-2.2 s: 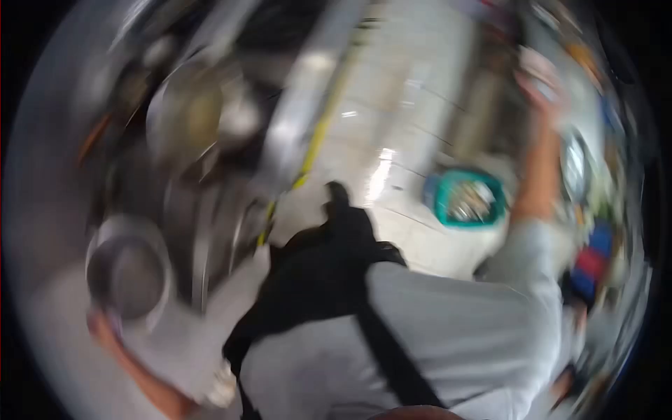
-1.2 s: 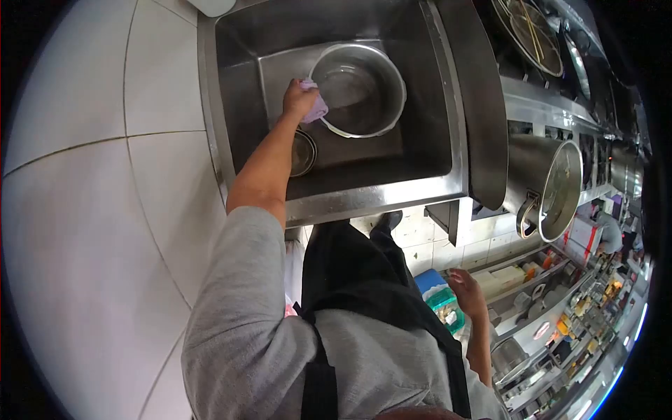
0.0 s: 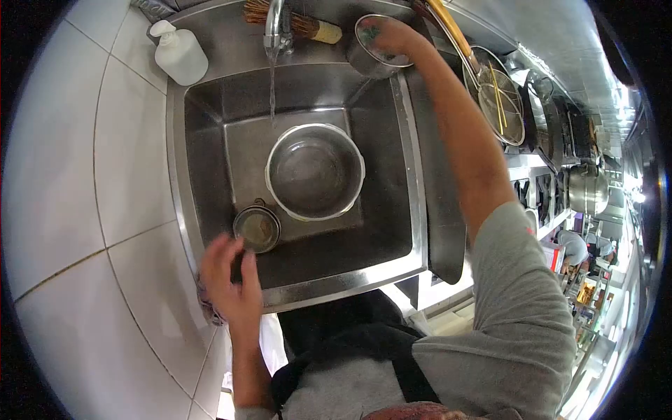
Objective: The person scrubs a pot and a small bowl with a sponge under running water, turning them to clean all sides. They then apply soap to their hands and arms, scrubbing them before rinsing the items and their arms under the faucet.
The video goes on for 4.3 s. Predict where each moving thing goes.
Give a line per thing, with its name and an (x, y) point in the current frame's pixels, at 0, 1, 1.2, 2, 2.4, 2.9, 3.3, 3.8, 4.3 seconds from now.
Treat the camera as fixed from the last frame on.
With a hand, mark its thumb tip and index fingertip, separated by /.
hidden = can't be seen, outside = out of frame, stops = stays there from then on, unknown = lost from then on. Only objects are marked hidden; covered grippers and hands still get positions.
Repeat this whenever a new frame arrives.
large metal pot: (315, 171) (315, 171) (315, 171) (315, 171) (315, 171) (320, 190) (329, 200) stops
green and black scouring sponge bundle: (373, 37) (396, 35) (355, 57) (317, 138) (312, 157) (343, 197) (356, 204) (318, 203) (342, 202)
left hand: (247, 256)/(235, 240) (357, 60)/(348, 45) (368, 63)/(356, 42) (286, 130)/(292, 124) (292, 138)/(283, 122) (284, 193)/(275, 198) (291, 192)/(284, 197) (307, 193)/(311, 195) (294, 195)/(292, 200)
right hand: (369, 38)/(361, 23) (390, 11)/(392, 10) (365, 41)/(358, 41) (355, 109)/(340, 112) (309, 159)/(307, 145) (347, 218)/(343, 213) (358, 222)/(358, 221) (319, 197)/(320, 192) (344, 219)/(338, 209)

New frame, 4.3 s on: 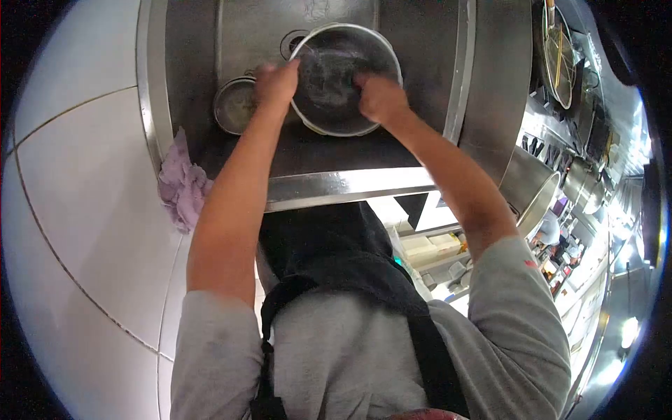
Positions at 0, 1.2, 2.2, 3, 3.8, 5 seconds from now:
large metal pot: (344, 80) (343, 79) (344, 80) (344, 72) (357, 69) (342, 79)
green and black scouring sponge bundle: (359, 84) hidden hidden hidden (344, 62) (318, 118)
left hand: (300, 61)/(294, 70) (295, 62)/(288, 51) (318, 31)/(321, 31) (312, 29)/(308, 37) (333, 36)/(339, 35) (293, 85)/(282, 89)
right hand: (358, 104)/(352, 91) (357, 121)/(354, 115) (355, 78)/(350, 71) (312, 67)/(319, 62) (359, 59)/(353, 62) (338, 133)/(333, 124)

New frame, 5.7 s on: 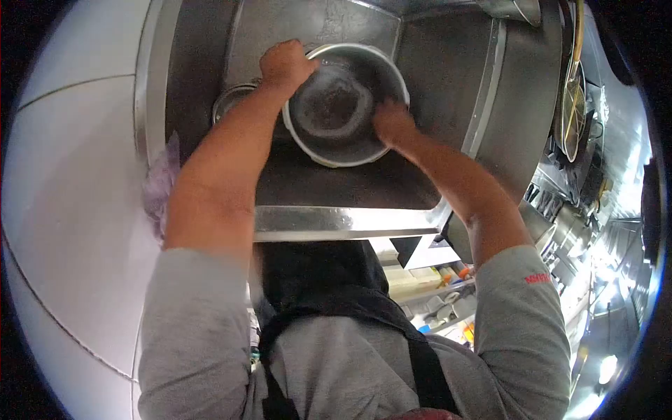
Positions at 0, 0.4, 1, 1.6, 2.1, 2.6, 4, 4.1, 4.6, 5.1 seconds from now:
large metal pot: (345, 105) (351, 106) (345, 102) (374, 126) (374, 126) (350, 104) (347, 95) (344, 94) (347, 93) (355, 71)
green and black scouring sponge bundle: hidden hidden (315, 116) (361, 107) (368, 95) hidden hidden (360, 69) (378, 89) (374, 80)
left hand: (316, 68)/(294, 65) (315, 69)/(301, 63) (343, 47)/(339, 55) (333, 54)/(347, 70) (323, 56)/(351, 83) (341, 46)/(336, 51) (342, 44)/(334, 54) (343, 44)/(334, 55) (349, 49)/(340, 54) (311, 58)/(311, 45)
right hand: (371, 135)/(369, 129) (359, 154)/(358, 149) (323, 120)/(322, 115) (392, 90)/(379, 83) (360, 100)/(376, 86) (312, 78)/(307, 78) (325, 83)/(325, 80) (345, 69)/(346, 67) (358, 104)/(363, 105) (356, 90)/(359, 86)

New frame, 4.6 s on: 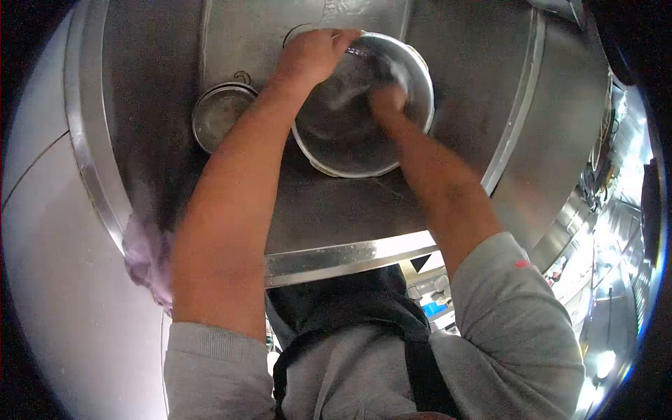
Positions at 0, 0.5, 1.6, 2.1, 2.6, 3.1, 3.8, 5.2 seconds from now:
large metal pot: (362, 104) (371, 74) (373, 24) (380, 24) (382, 15) (383, 2) outside outside
green and black scouring sponge bundle: (386, 76) (383, 66) (336, 39) (380, 4) (328, 1) (333, 6) outside (346, 52)
left hand: (356, 34)/(343, 38) (306, 46)/(305, 30) (312, 20)/outside (311, 24)/outside (315, 25)/(303, 8) (320, 14)/outside outside outside
right hand: (364, 94)/(368, 93) (361, 79)/(365, 73) (336, 42)/(340, 29) (369, 19)/(359, 10) (321, 30)/(325, 23) outside outside (339, 34)/(336, 26)

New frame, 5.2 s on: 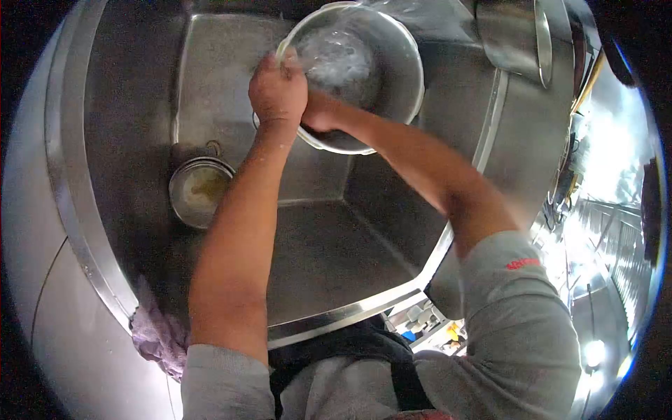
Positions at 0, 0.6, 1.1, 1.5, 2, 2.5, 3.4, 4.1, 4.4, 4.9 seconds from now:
large metal pot: (351, 77) (351, 78) (351, 82) (348, 84) (348, 86) (349, 86) (414, 108) (359, 84) (364, 90) (360, 168)
green and black scouring sponge bundle: (311, 124) (319, 51) (322, 55) (324, 58) (332, 59) (319, 52) (335, 133) (614, 117) (565, 117) (411, 139)
left hand: (291, 56)/(282, 52) (283, 51)/(285, 57) (286, 52)/(284, 52) (287, 53)/(285, 58) (283, 55)/(283, 59) (281, 55)/(282, 56) (339, 114)/(320, 99) (361, 162)/(352, 140) (381, 164)/(356, 161) (331, 118)/(308, 131)
right hand: (304, 106)/(301, 95) (313, 59)/(313, 56) (351, 92)/(352, 92) (322, 56)/(332, 55) (340, 71)/(339, 65) (316, 51)/(323, 48) (350, 176)/(397, 111) (612, 113)/(617, 103) (534, 36)/(530, 37) (415, 178)/(432, 138)

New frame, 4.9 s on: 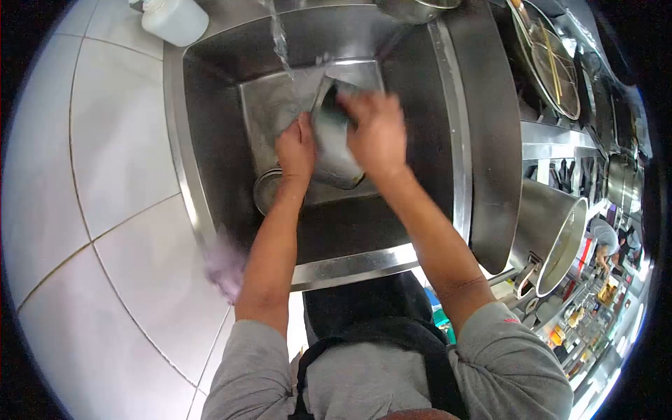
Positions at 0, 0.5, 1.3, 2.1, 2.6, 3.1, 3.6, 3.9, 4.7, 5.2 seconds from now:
large metal pot: (341, 136) (338, 124) (346, 110) (348, 106) (354, 113) (348, 119) (354, 139) (356, 147) (341, 150) (351, 139)
green and black scouring sponge bundle: (336, 103) (331, 85) (314, 19) (350, 75) (342, 78) (337, 89) (365, 105) (357, 132) (355, 124) (386, 107)
left hand: (307, 113)/(308, 126) (305, 113)/(306, 122) (308, 137)/(311, 140) (328, 113)/(323, 122) (321, 125)/(318, 131) (318, 110)/(314, 113) (336, 113)/(331, 113) (345, 119)/(339, 127) (324, 120)/(323, 134) (331, 111)/(329, 127)
right hand: (360, 125)/(346, 96) (342, 96)/(341, 68) (333, 20)/outside (360, 89)/(357, 63) (352, 98)/(347, 71) (343, 90)/(346, 66) (369, 111)/(368, 89) (362, 141)/(369, 113) (359, 133)/(365, 106) (390, 93)/(386, 85)

